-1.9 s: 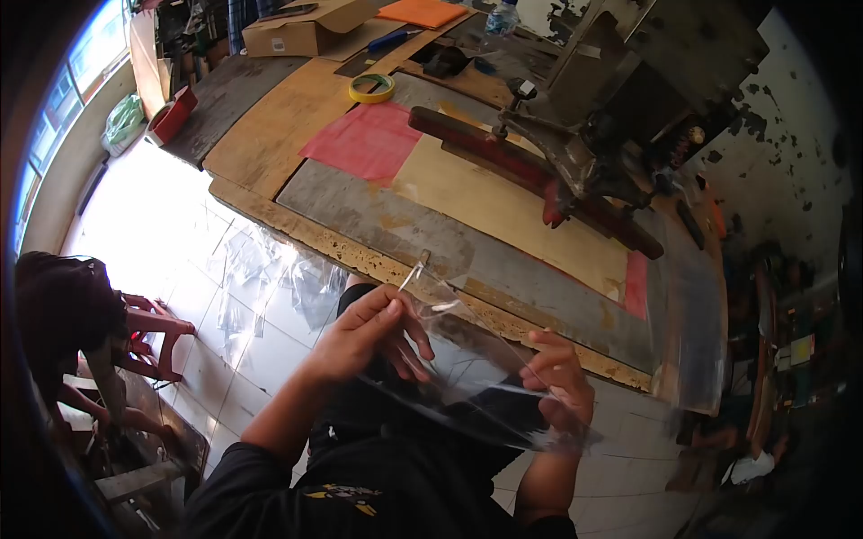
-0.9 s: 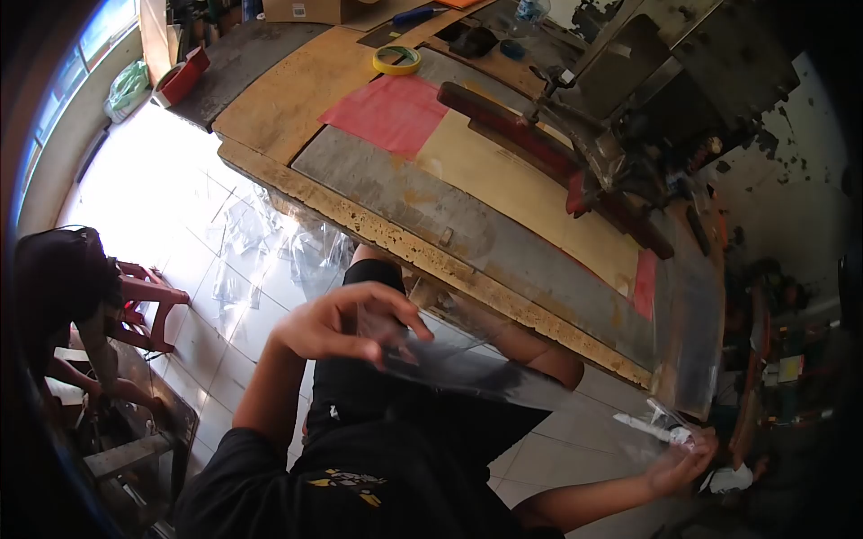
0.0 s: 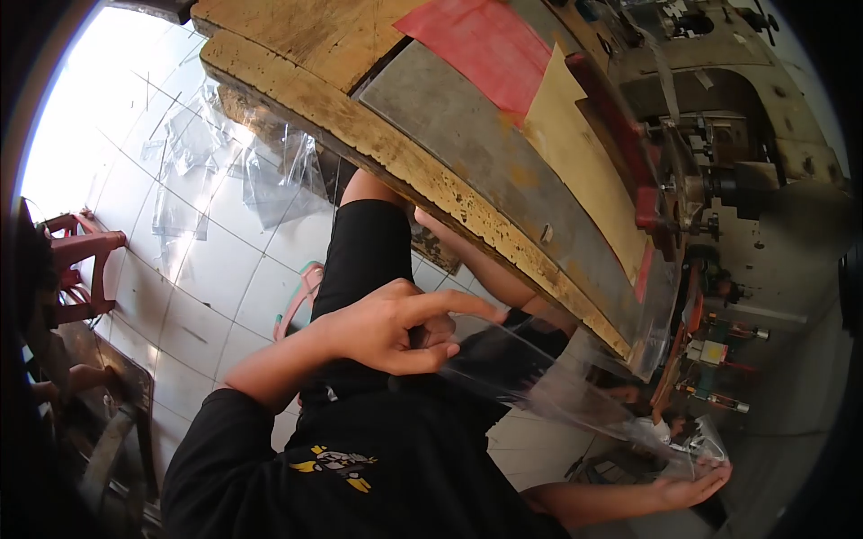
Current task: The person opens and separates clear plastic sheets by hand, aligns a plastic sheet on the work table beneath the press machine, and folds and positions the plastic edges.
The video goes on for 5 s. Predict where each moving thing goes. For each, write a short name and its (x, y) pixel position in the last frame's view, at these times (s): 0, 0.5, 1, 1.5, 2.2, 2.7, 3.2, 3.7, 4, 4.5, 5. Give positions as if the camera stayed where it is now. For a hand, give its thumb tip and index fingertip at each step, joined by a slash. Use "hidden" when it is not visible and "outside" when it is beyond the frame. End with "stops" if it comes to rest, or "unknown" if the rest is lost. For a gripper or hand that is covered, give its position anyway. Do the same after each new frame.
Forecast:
clear plastic sheet: (573, 388) (569, 399) (550, 374) (570, 369) (566, 360) (550, 344) (520, 348) (520, 352) (520, 359) (518, 364) (520, 375)
left hand: (447, 347)/(496, 312) (457, 344)/(447, 330) (479, 364)/(475, 356) (551, 341)/(525, 343) (554, 316)/(524, 344) (527, 313)/(499, 358) (505, 335)/(488, 359) (484, 303)/(532, 354) (476, 316)/(539, 339) (493, 373)/(531, 338) (523, 374)/(552, 354)
right hand: (724, 473)/(728, 458) (708, 481)/(712, 470) (659, 426)/(660, 418) (582, 406)/(580, 404) (594, 392)/(595, 390) (517, 367)/(520, 351) (560, 368)/(546, 356) (550, 365)/(548, 350) (560, 369)/(554, 345) (554, 369)/(561, 344) (547, 364)/(558, 342)

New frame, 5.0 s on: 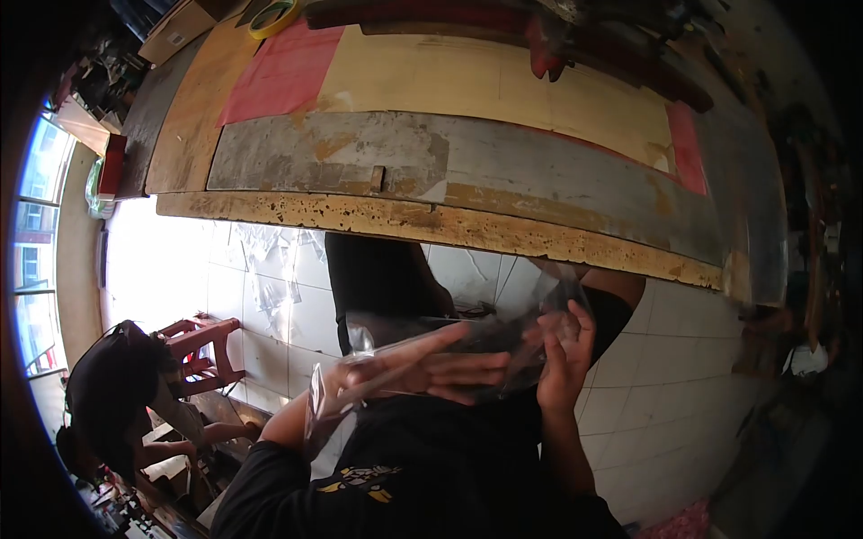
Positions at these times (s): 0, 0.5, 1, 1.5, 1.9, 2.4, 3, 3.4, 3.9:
clear plastic sheet: (452, 357) (457, 361) (464, 362) (536, 369) (549, 359) (503, 364) (534, 366) (541, 375) (537, 380)
left hand: (351, 354)/(470, 323) (472, 366)/(480, 279) (387, 371)/(498, 288) (332, 337)/(454, 356) (477, 352)/(503, 348) (472, 308)/(487, 327) (517, 361)/(514, 347) (537, 361)/(535, 346) (535, 356)/(542, 337)
right hand: (551, 333)/(572, 297) (535, 338)/(559, 316) (587, 334)/(584, 333) (684, 392)/(684, 387) (690, 361)/(698, 365) (526, 367)/(548, 360) (598, 353)/(587, 344) (529, 378)/(558, 328) (550, 349)/(551, 327)

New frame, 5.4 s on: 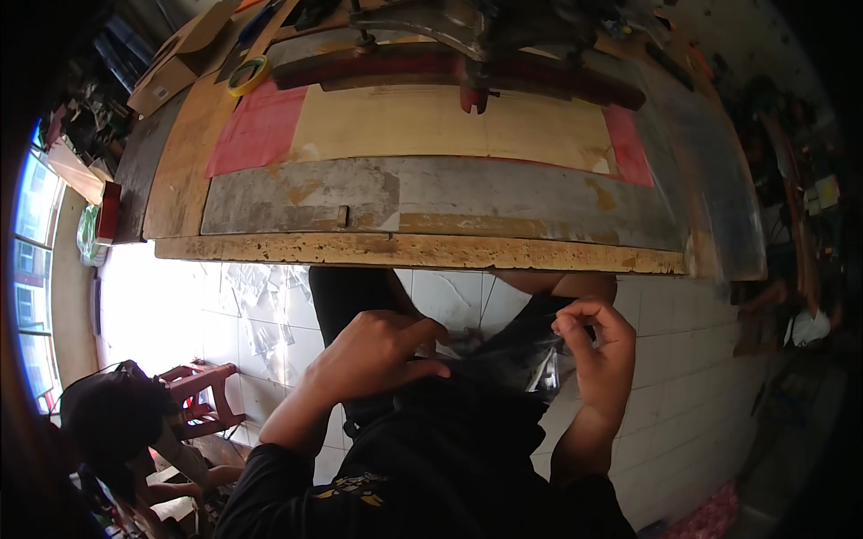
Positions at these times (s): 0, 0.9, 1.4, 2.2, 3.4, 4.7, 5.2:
clear plastic sheet: (496, 367) (463, 270) (465, 264) (467, 264) (464, 288) (431, 293) (428, 297)
left hand: (446, 359)/(435, 342) (360, 200)/(353, 171) (360, 209)/(356, 171) (364, 209)/(360, 170) (358, 204)/(354, 169) (361, 218)/(357, 175) (353, 205)/(356, 174)
right hand: (561, 318)/(561, 318) (600, 196)/(596, 199) (602, 197)/(598, 202) (601, 197)/(600, 189) (534, 246)/(527, 196) (419, 223)/(438, 218) (419, 228)/(432, 221)

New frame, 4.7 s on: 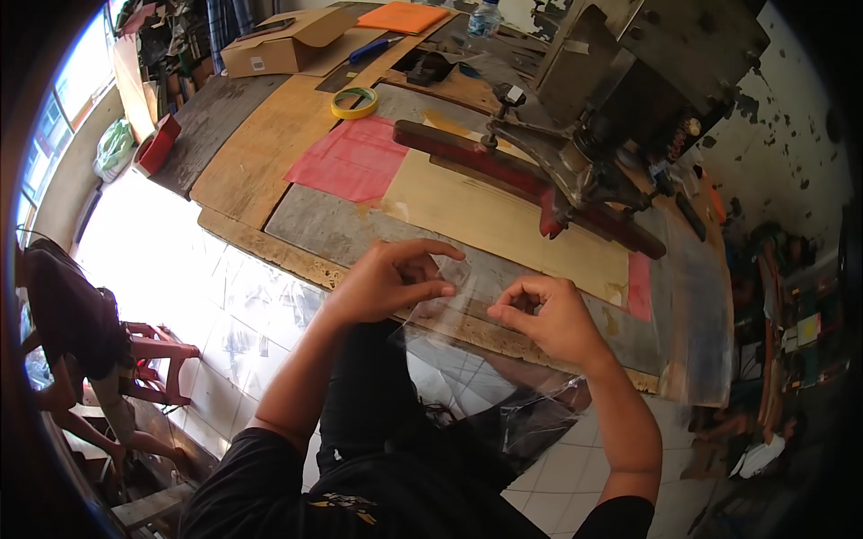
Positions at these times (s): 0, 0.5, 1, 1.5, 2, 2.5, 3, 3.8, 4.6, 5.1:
clear plastic sheet: (485, 367) (483, 369) (482, 370) (482, 362) (508, 360) (511, 363) (502, 366) (508, 364) (506, 370) (513, 369)
left hand: (451, 293)/(456, 256) (450, 281)/(456, 255) (448, 282)/(456, 258) (439, 270)/(446, 252) (436, 263)/(441, 245) (436, 261)/(441, 240) stops
right hand: (492, 312)/(504, 312) (492, 315)/(500, 313) (492, 315)/(498, 312) (546, 344)/(554, 341) (600, 354)/(601, 353) (615, 362)/(616, 360) (590, 385)/(584, 378) (608, 361)/(609, 361) (598, 361)/(609, 367) (613, 357)/(631, 355)

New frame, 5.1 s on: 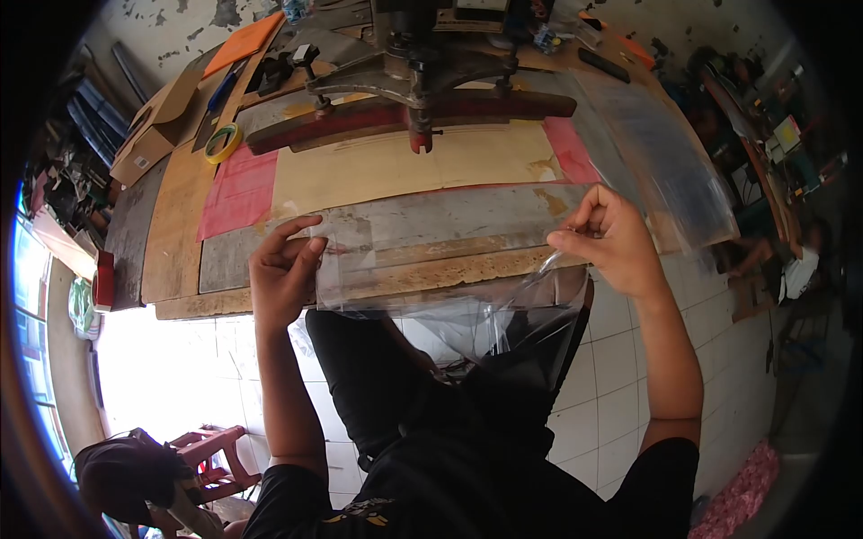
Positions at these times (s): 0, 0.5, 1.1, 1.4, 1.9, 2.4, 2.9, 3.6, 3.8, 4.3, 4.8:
clear plastic sheet: (442, 299) (444, 293) (441, 289) (442, 271) (444, 248) (438, 232) (438, 224) (437, 217) (436, 222) stops
left hand: (318, 241)/(316, 220) (316, 238)/(313, 216) (324, 229)/(322, 210) (326, 189)/(311, 167) (334, 182)/(338, 173) (340, 179)/(343, 160) (339, 172)/(341, 154) (328, 188)/(337, 159) (329, 191)/(332, 161) (334, 196)/(331, 161) (337, 194)/(330, 166)
right hand: (553, 236)/(575, 225) (565, 221)/(591, 205) (544, 180)/(559, 175) (519, 154)/(529, 146) (509, 147)/(510, 144) (523, 149)/(505, 135) (519, 142)/(506, 129) (511, 135)/(503, 126) (522, 140)/(518, 134) (525, 147)/(520, 140) (521, 147)/(521, 142)

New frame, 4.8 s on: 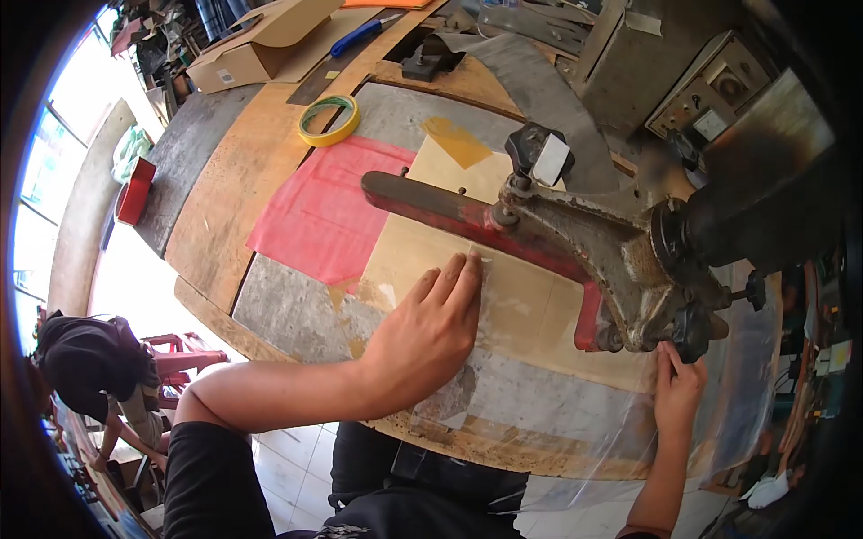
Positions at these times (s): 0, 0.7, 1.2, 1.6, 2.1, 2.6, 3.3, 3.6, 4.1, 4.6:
clear plastic sheet: (539, 398) (544, 400) (545, 396) (550, 398) (539, 402) (534, 419) (528, 414) stops
left hand: (459, 324)/(466, 277) (458, 321)/(468, 275) (458, 323)/(471, 271) (454, 324)/(476, 271) (461, 318)/(478, 274) (446, 354)/(461, 321) (337, 414)/(339, 367) stops
right hand: (662, 350)/(665, 340) (666, 353)/(667, 337) (668, 346)/(666, 327) (668, 348)/(668, 329) (671, 350)/(671, 332) (676, 385)/(681, 357) (708, 413)/(705, 400) (708, 414)/(704, 402) (705, 416)/(702, 404) (702, 416)/(696, 415)

